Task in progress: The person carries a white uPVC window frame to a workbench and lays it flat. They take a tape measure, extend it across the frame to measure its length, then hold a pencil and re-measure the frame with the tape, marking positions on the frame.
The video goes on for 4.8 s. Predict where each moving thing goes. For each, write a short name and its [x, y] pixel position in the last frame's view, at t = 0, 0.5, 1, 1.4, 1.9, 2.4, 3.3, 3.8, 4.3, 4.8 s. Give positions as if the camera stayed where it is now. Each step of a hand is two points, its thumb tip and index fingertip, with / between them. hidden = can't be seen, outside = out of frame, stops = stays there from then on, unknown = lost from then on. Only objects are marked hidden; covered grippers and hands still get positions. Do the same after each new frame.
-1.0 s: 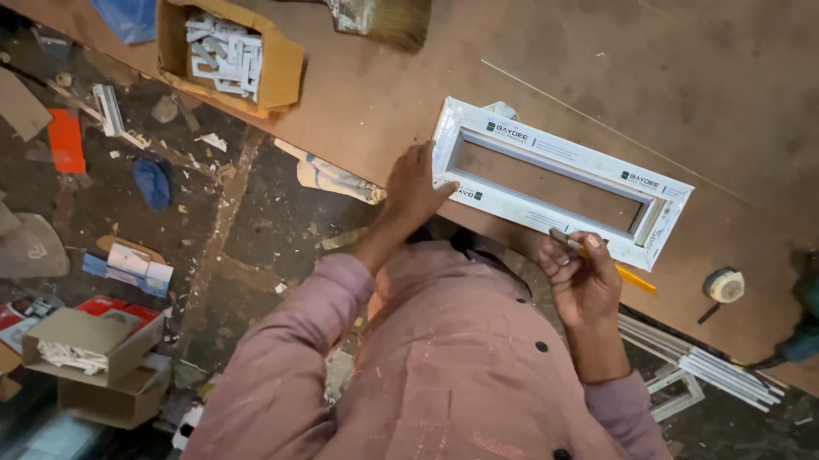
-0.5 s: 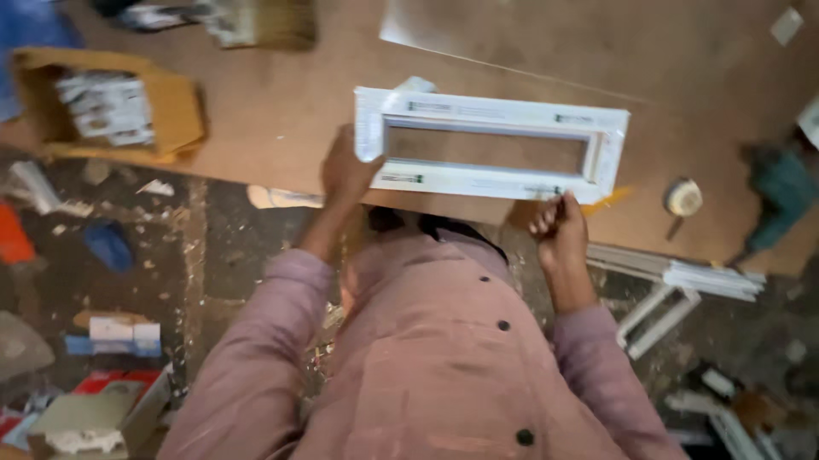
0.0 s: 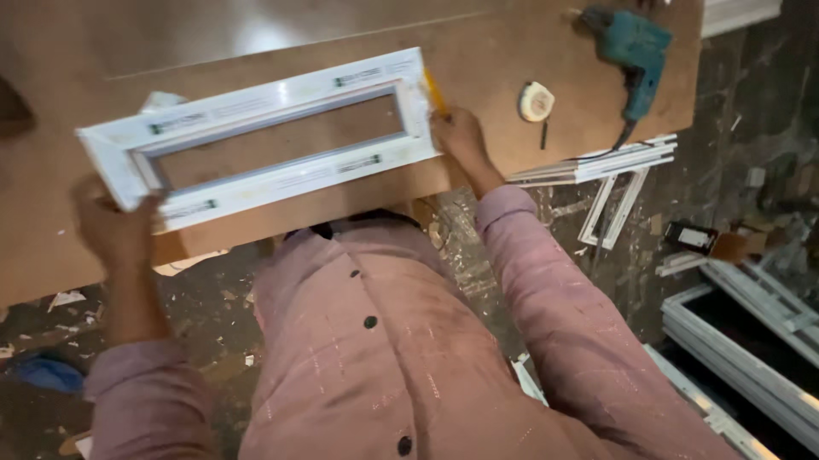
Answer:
orange utility knife: [439, 105] [469, 94] [461, 85] stops
cream tape measure: [536, 102] [536, 102] [520, 99] [523, 91] [383, 149] [465, 112] [472, 105] [457, 108] [454, 112] [455, 103]
left hand: [160, 195]/[103, 175] [208, 200]/[170, 183] [285, 203]/[252, 174] [335, 200]/[324, 185] [361, 155]/[363, 145] [181, 153]/[178, 144] [197, 170]/[177, 145] [230, 173]/[191, 140] [233, 169]/[188, 134] [234, 166]/[189, 131]
right hand: [433, 111]/[439, 122] [475, 118]/[480, 94] [507, 113]/[519, 81] [511, 100]/[518, 77] [366, 161]/[365, 126] [462, 112]/[464, 99] [478, 103]/[478, 100] [461, 107]/[459, 101] [455, 110]/[450, 101] [455, 103]/[453, 94]

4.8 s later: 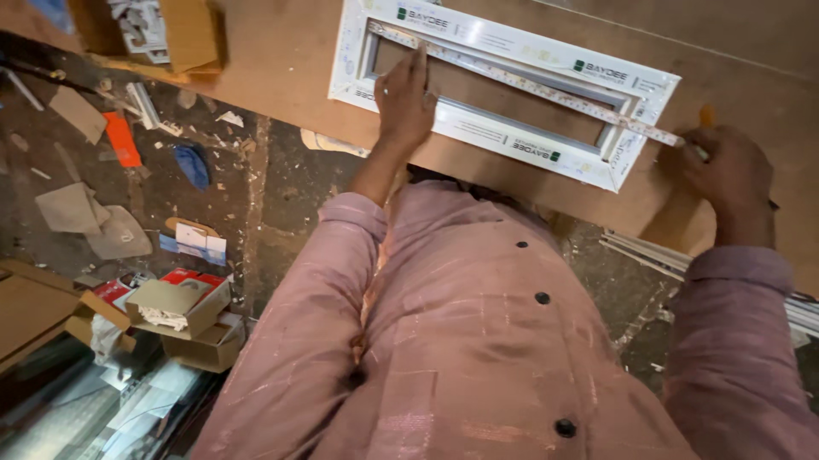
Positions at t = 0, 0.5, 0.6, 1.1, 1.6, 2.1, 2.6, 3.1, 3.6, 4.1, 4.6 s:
cream tape measure: [695, 149] [703, 143] [702, 138] [706, 132] [703, 128] [698, 130] stops
left hand: [434, 92]/[423, 40] [420, 97]/[409, 49] [424, 96]/[410, 47] [433, 93]/[416, 40] [423, 95]/[407, 45] [414, 100]/[401, 50] stops
right hand: [682, 149]/[685, 138] [687, 141]/[689, 127] [690, 138]/[687, 126] [699, 134]/[700, 126] [692, 126]/[691, 116] [688, 127]/[687, 118] stops

